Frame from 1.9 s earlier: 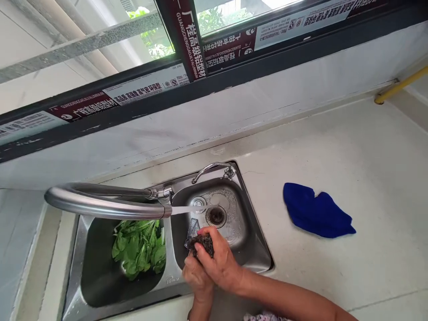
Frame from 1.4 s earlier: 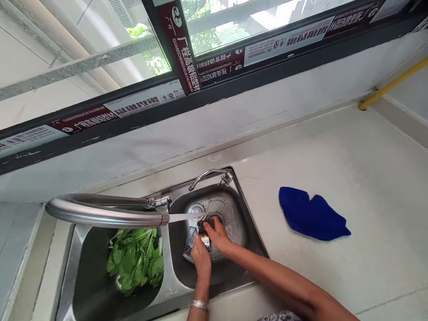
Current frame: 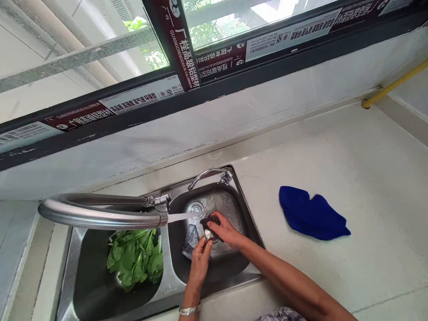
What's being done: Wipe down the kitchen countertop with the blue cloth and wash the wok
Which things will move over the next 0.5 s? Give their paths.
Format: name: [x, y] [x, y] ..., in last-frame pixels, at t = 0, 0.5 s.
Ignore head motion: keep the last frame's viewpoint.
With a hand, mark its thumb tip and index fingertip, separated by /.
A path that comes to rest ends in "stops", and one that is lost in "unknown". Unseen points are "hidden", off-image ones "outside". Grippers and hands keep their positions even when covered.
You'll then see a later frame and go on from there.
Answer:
steel wool scrubber: [212, 221] [224, 234]
left hand: [211, 241]/[214, 241] [168, 238]/[167, 232]
right hand: [210, 222]/[209, 219] [217, 225]/[221, 230]

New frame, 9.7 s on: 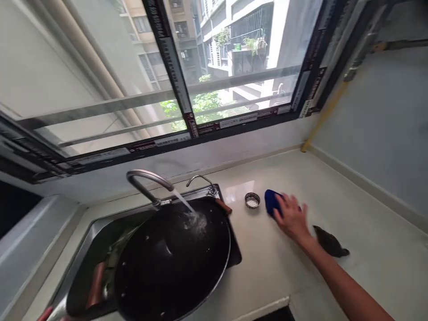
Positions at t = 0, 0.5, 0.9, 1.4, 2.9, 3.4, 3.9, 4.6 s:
black wok with wooden handles: [173, 259] [171, 258] [169, 260] [169, 260] [176, 262] [180, 260] [181, 260] [183, 263]
steel wool scrubber: [330, 243] [330, 243] [330, 243] [333, 253] [202, 229] [151, 297] [191, 247] [167, 239]
right hand: [278, 212]/[277, 199] [228, 215]/[226, 213] [222, 205]/[223, 203] [328, 252]/[332, 245] [206, 236]/[202, 235] [148, 304]/[156, 298] [197, 252]/[191, 247] [171, 244]/[167, 239]

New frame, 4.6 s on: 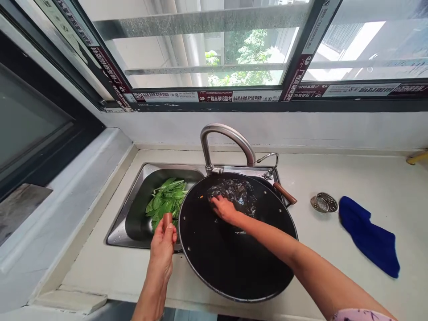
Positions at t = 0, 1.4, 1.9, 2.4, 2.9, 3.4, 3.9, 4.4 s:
black wok with wooden handles: [237, 236] [234, 233] [235, 229] [232, 226] stops
steel wool scrubber: [213, 203] [190, 214] [223, 177] [268, 203] [276, 226] [250, 178] [260, 247] [248, 206]
left hand: [176, 218]/[170, 217] [172, 220]/[167, 217] [174, 221]/[169, 218] [182, 223]/[177, 222] [184, 224]/[180, 223] [187, 223]/[183, 224] [189, 225]/[182, 225] [190, 225]/[183, 220]
right hand: [215, 209]/[210, 203] [196, 217]/[190, 216] [227, 186]/[222, 186] [266, 207]/[259, 201] [281, 235]/[266, 230] [254, 184]/[251, 186] [277, 257]/[267, 247] [253, 208]/[249, 205]

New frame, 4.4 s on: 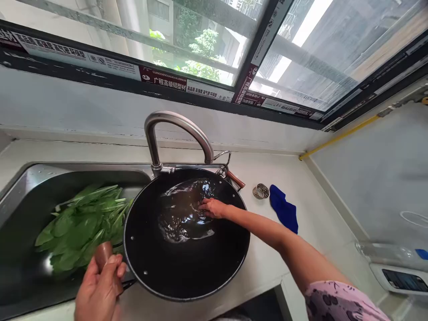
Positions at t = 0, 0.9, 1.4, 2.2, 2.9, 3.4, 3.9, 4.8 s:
steel wool scrubber: [204, 210] [183, 223] [220, 259] [143, 250] [191, 239] [156, 209] [192, 179] [187, 203]
left hand: [127, 253]/[115, 249] [125, 253]/[115, 250] [123, 252]/[114, 251] [117, 251]/[113, 250] [117, 251]/[113, 247] [114, 254]/[111, 248] [114, 252]/[111, 247] [117, 251]/[112, 249]
right hand: [208, 210]/[204, 208] [189, 230]/[177, 223] [218, 262]/[217, 259] [155, 259]/[144, 252] [196, 243]/[188, 235] [163, 216]/[151, 211] [194, 186]/[189, 181] [191, 210]/[184, 205]

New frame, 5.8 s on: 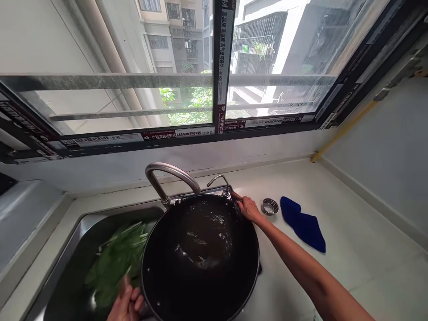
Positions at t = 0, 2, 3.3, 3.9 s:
black wok with wooden handles: [201, 260] [188, 274] [191, 272] [210, 268]
steel wool scrubber: [237, 208] [253, 265] [247, 232] [247, 213]
left hand: [137, 279]/[131, 291] [94, 211]/[84, 210] unknown
right hand: [239, 202]/[241, 202] [253, 253]/[244, 247] [248, 222]/[244, 216] [251, 206]/[250, 208]

